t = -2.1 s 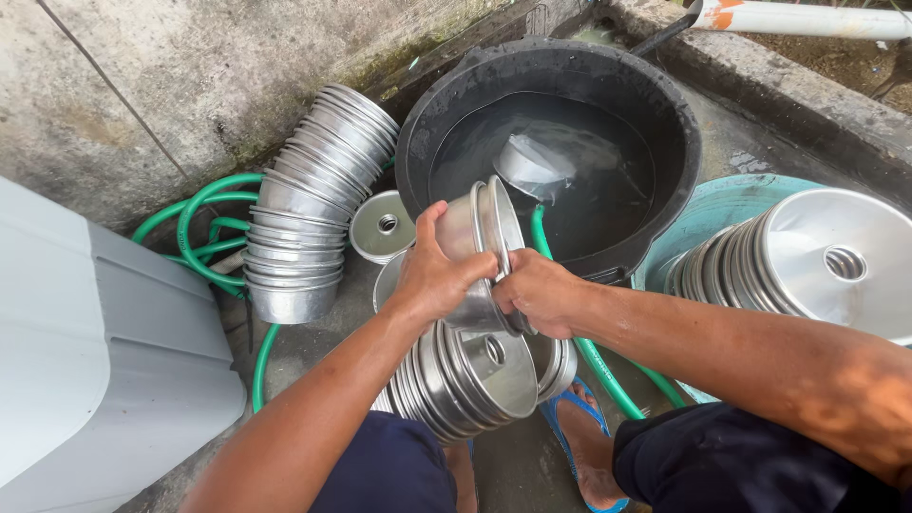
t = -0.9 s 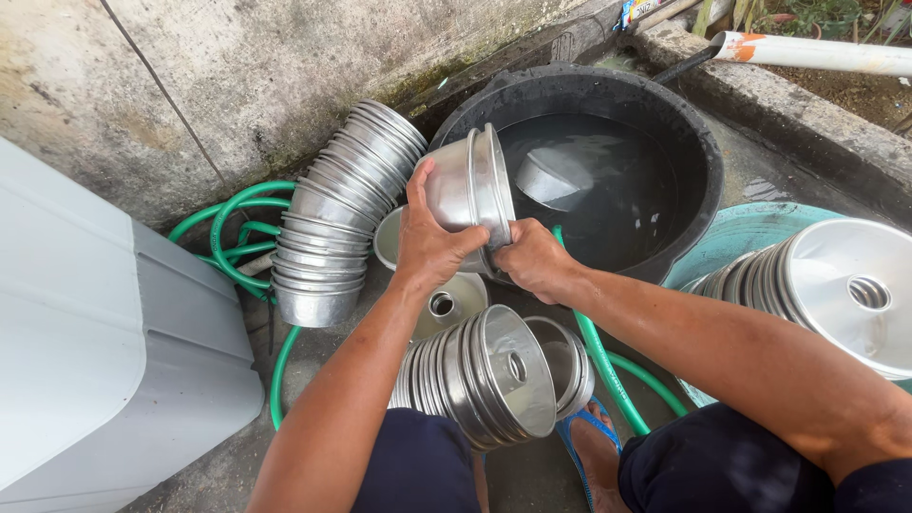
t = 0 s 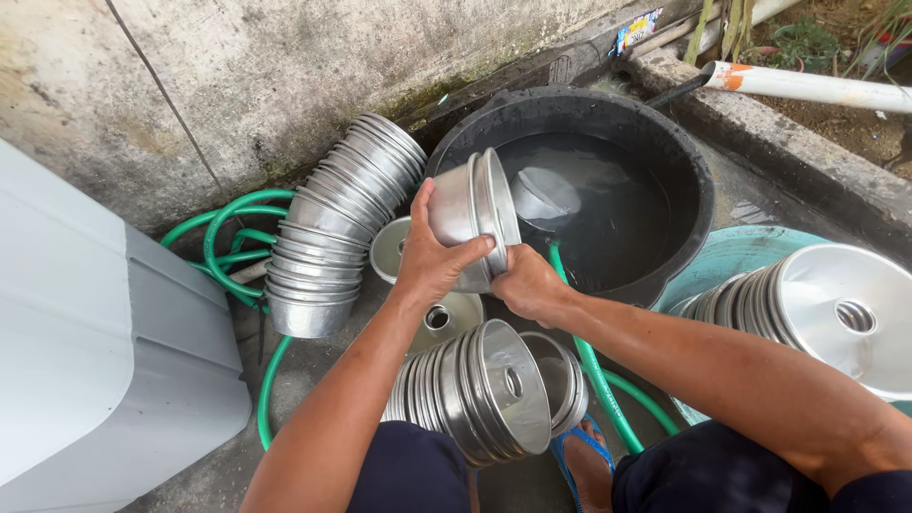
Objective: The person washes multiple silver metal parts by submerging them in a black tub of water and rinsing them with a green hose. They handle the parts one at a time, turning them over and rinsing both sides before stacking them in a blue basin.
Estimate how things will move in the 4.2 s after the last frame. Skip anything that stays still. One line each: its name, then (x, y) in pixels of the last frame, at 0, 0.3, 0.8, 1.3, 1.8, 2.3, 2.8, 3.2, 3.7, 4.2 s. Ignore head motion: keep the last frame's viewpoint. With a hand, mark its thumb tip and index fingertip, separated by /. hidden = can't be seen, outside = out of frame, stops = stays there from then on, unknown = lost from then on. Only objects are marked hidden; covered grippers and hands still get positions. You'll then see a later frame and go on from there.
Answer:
silver ring cake pan: (456, 214) (471, 217) (486, 204) (458, 203) (454, 233) (462, 222) (478, 211) (456, 215) (472, 215) (458, 216)
silver ring cake pan: (496, 211) (514, 225) (526, 217) (503, 210) (497, 230) (504, 225) (523, 219) (503, 218) stops
left hand: (488, 245)/(426, 180) (490, 275)/(460, 184) (478, 284)/(461, 179) (479, 277)/(440, 172) (426, 248)/(391, 190) (488, 268)/(447, 192) (486, 276)/(465, 178) (479, 256)/(440, 180) (492, 251)/(460, 179) (479, 252)/(437, 183)
right hand: (495, 283)/(484, 285) (499, 247)/(475, 231) (505, 244)/(480, 220) (477, 271)/(462, 262) (508, 288)/(488, 282) (491, 285)/(485, 286) (515, 246)/(489, 233) (498, 285)/(487, 287) (494, 262)/(483, 254) (499, 283)/(485, 284)

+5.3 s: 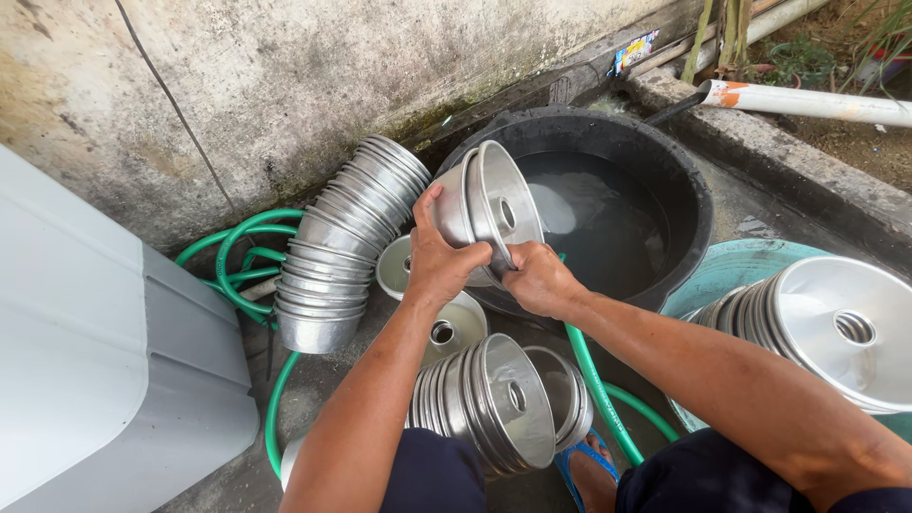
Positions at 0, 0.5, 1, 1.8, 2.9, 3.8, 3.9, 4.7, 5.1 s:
silver ring cake pan: (453, 208) (488, 221) (470, 212) (492, 229) (487, 233) (441, 237) (459, 224) (474, 213) (442, 240)
silver ring cake pan: (503, 211) (522, 236) (522, 220) (529, 243) (527, 243) (504, 224) (515, 230) (529, 225) (509, 227)
left hand: (482, 256)/(433, 189) (478, 289)/(459, 192) (488, 276)/(448, 181) (474, 298)/(467, 198) (487, 298)/(482, 205) (461, 259)/(434, 188) (477, 278)/(450, 195) (481, 278)/(453, 180) (448, 268)/(433, 193)
right hand: (509, 279)/(497, 278) (505, 262)/(496, 237) (507, 280)/(491, 273) (505, 269)/(504, 256) (511, 271)/(495, 251) (521, 295)/(517, 293) (502, 297)/(481, 284) (508, 286)/(498, 285) (522, 293)/(508, 289)

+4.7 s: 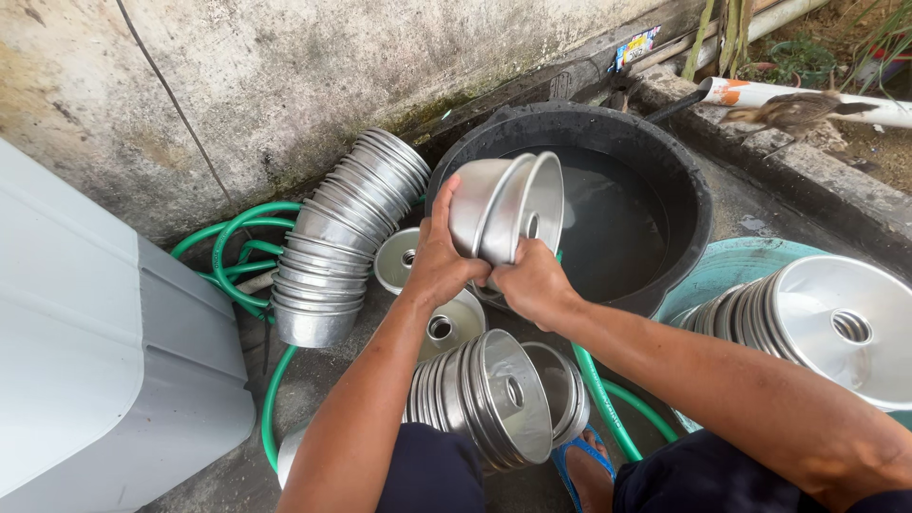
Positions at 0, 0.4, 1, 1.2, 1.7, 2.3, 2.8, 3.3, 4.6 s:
silver ring cake pan: (475, 208) (442, 235) (467, 206) (496, 194) (489, 227) (524, 266) (514, 270) (514, 270) (529, 297)
silver ring cake pan: (529, 221) (509, 223) (528, 186) (563, 176) (630, 250) (600, 270) (610, 281) (599, 266) (619, 281)
left hand: (479, 273)/(453, 174) (447, 263)/(433, 187) (472, 217)/(457, 151) (500, 204)/(488, 146) (502, 261)/(477, 203) (520, 301)/(504, 268) (577, 329)/(565, 331) (555, 343)/(560, 335) (513, 308)/(502, 261)
right hand: (507, 282)/(497, 281) (521, 289)/(506, 285) (562, 237)/(545, 232) (602, 227)/(583, 219) (648, 246)/(644, 239) (573, 304)/(564, 300) (580, 313)/(585, 305) (588, 306)/(597, 306) (590, 316)/(598, 316)

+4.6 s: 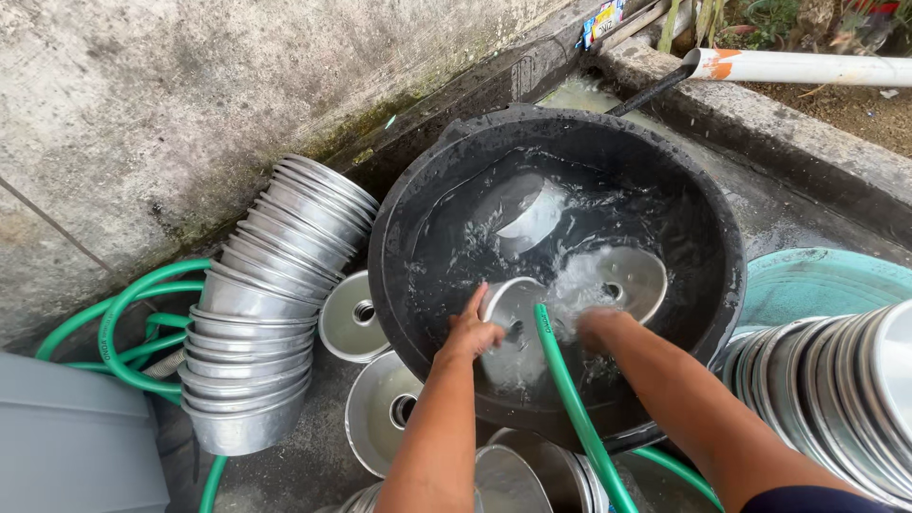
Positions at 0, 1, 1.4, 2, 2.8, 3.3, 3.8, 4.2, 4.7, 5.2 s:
silver ring cake pan: (516, 332) outside (902, 385) hidden hidden hidden hidden hidden hidden hidden
silver ring cake pan: (613, 289) outside outside outside stops
stack of silver ring cake pans: (370, 503) (370, 503) outside outside outside outside outside outside outside outside
silver ring cake pan: (509, 487) (509, 487) outside (441, 452) (462, 444) (453, 452) (471, 454) (479, 452) (462, 429) (450, 415)
left hand: (498, 339)/(478, 282) (769, 387)/(859, 283) (451, 467)/(447, 409) (411, 375)/(402, 372) (367, 436)/(371, 440) (344, 472)/(338, 449) (447, 424)/(410, 393) (430, 406)/(413, 397) (414, 433)/(386, 437) (449, 433)/(434, 431)
right hand: (585, 334)/(594, 332) outside (826, 368)/(906, 319) outside (455, 512)/(448, 495) (406, 501)/outside (473, 468)/(446, 468) (490, 484)/(465, 468) (493, 454)/(464, 447) (464, 407)/(470, 410)

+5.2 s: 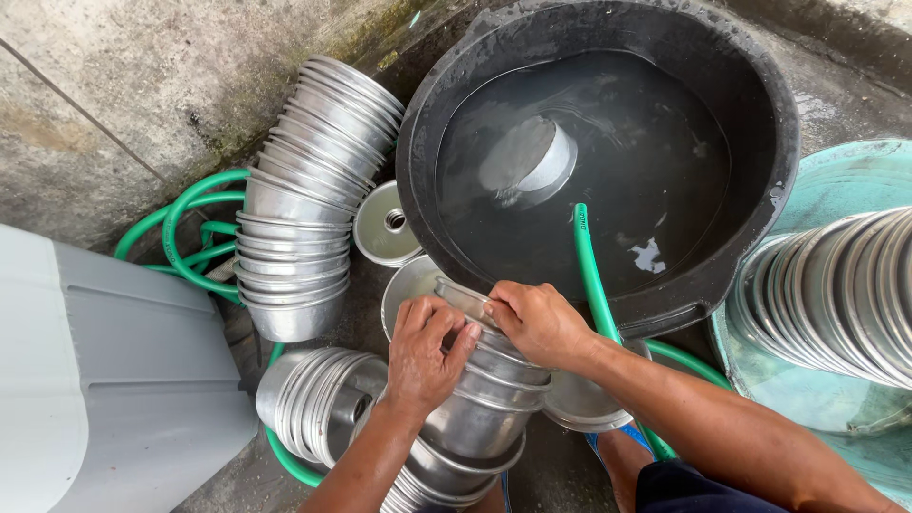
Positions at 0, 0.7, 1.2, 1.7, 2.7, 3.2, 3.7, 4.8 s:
stack of silver ring cake pans: (467, 420) (473, 411) (467, 414) (465, 410) (454, 399) (461, 413) stops
silver ring cake pan: (477, 309) (497, 335) (479, 323) (473, 306) (486, 287) (548, 155) (570, 221) (543, 218)
left hand: (476, 327)/(463, 326) (473, 322)/(457, 323) (484, 341)/(468, 331) (499, 329)/(482, 323) (496, 355)/(472, 357) (506, 347)/(490, 356) (540, 332)/(530, 274) (534, 317)/(522, 267)
right hand: (491, 306)/(497, 310) (462, 291)/(470, 299) (459, 298)/(478, 321) (467, 289)/(487, 305) (451, 229)/(482, 245) (555, 63)/(573, 107) (594, 255)/(591, 248) (583, 165)/(577, 183)

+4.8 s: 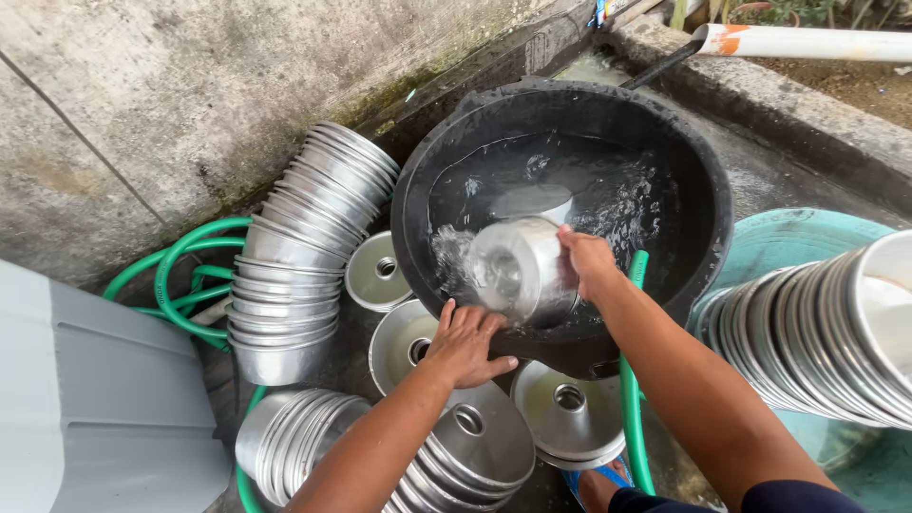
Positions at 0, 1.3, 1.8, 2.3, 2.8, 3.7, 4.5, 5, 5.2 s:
stack of silver ring cake pans: (445, 467) (369, 441) (375, 438) (369, 446) (340, 462) (382, 486) (410, 474) (373, 426) (344, 435)
silver ring cake pan: (522, 271) (892, 302) hidden hidden hidden hidden hidden hidden hidden
silver ring cake pan: (472, 425) (410, 386) (428, 395) (403, 389) (428, 428) (470, 443) (498, 411) (541, 263) (551, 280)
left hand: (515, 365)/(503, 316) (333, 334)/(352, 304) (379, 328)/(380, 316) (345, 317)/(368, 297) (388, 321)/(413, 339) (429, 367)/(431, 359) (438, 364)/(433, 362) (327, 362)/(327, 345) (288, 362)/(295, 340)
right hand: (557, 224)/(552, 239) (465, 357)/(466, 328) (472, 365)/(475, 352) (467, 336)/(473, 329) (454, 353)/(454, 339) (462, 343)/(440, 339) (507, 311)/(471, 310) (559, 268)/(546, 248) (572, 298)/(581, 262)

